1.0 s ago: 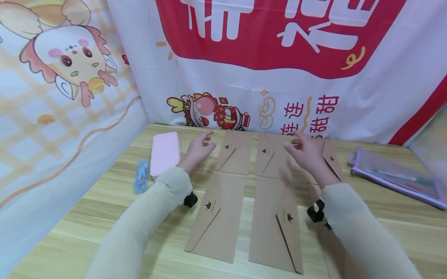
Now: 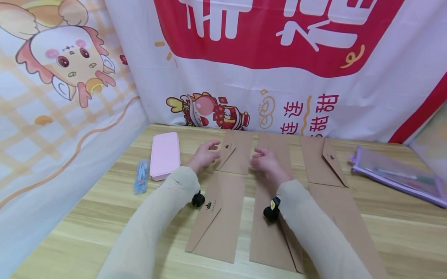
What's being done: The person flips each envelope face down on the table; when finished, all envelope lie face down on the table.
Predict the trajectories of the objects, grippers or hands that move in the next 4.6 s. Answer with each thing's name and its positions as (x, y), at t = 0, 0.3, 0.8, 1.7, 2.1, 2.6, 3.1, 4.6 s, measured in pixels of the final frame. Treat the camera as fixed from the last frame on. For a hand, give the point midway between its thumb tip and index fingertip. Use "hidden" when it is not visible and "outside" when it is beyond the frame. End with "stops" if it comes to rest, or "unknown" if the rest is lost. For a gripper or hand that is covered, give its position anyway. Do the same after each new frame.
brown paper envelope: (235, 152) (235, 152) (234, 152) (226, 148) (223, 146) (230, 142) (234, 143) (238, 140)
left hand: (217, 149) (216, 151) (218, 154) (208, 146) (208, 140) (223, 134) (230, 134) (229, 135)
right hand: (249, 155) (248, 156) (245, 159) (236, 158) (232, 159) (231, 158) (237, 147) (230, 144)

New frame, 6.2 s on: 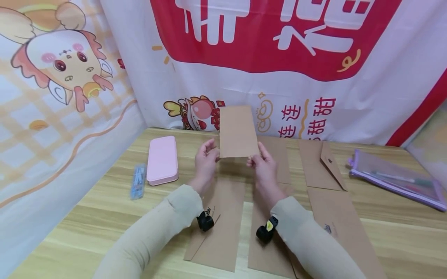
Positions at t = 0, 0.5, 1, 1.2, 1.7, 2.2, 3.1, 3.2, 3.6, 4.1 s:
brown paper envelope: (237, 133) (236, 137) (232, 146) (230, 150) stops
left hand: (214, 145) (216, 148) (213, 155) (211, 158) (209, 163) (210, 166) (238, 150) (242, 152) (253, 157) (256, 159)
right hand: (252, 149) (249, 152) (244, 159) (242, 162) (239, 169) (238, 169) (273, 156) (277, 157) (287, 159) (287, 164)

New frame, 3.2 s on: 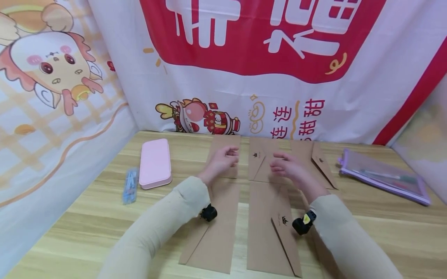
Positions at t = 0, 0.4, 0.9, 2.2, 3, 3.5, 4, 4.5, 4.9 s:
brown paper envelope: (265, 159) (265, 159) (265, 159) (254, 155) (247, 152) (256, 153) (258, 154) stops
left hand: (235, 153) (246, 158) (249, 160) (238, 155) (235, 145) (252, 142) stops
right hand: (270, 158) (279, 160) (279, 164) (266, 164) (254, 165) (256, 164) (262, 154) (257, 152) (253, 151)

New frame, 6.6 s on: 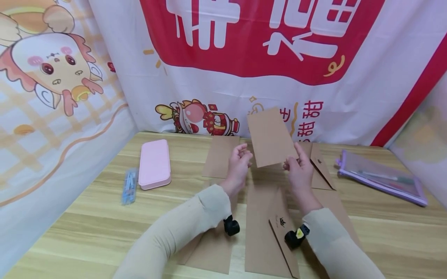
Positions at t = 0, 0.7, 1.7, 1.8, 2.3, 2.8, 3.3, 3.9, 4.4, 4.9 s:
brown paper envelope: (271, 138) (271, 144) (266, 157) stops
left hand: (247, 149) (253, 153) (248, 166) (248, 167) (246, 170) (247, 167) (268, 160) (292, 167) (299, 171) (297, 171)
right hand: (289, 149) (284, 156) (279, 170) (278, 170) (275, 173) (281, 169) (304, 162) (327, 170) (331, 173) (328, 174)

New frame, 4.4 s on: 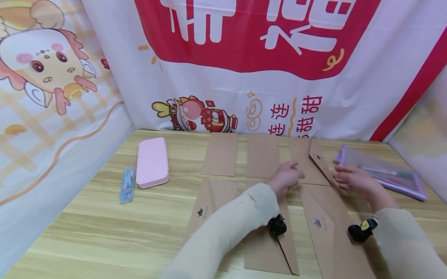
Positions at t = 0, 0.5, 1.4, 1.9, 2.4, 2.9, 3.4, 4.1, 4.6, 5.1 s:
brown paper envelope: (310, 161) (310, 161) (304, 157) (296, 153) (290, 153) (293, 153) (293, 152) (293, 151) (292, 148) (300, 145)
left hand: (298, 167) (296, 168) (291, 163) (287, 157) (286, 150) (295, 150) (295, 150) (295, 149) (294, 145) (294, 152)
right hand: (330, 169) (328, 170) (318, 171) (305, 171) (296, 170) (294, 170) (296, 159) (293, 155) (300, 152) (317, 146)

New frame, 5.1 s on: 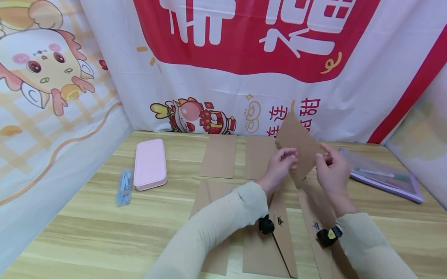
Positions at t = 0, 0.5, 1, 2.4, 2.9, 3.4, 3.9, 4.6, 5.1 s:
brown paper envelope: (299, 147) (305, 139) (305, 143) (304, 162) stops
left hand: (293, 154) (288, 159) (288, 161) (289, 174) (290, 173) (290, 164) (259, 165) (199, 185) (182, 197)
right hand: (316, 148) (327, 150) (324, 158) (325, 178) (326, 178) (330, 169) (303, 167) (255, 186) (233, 198)

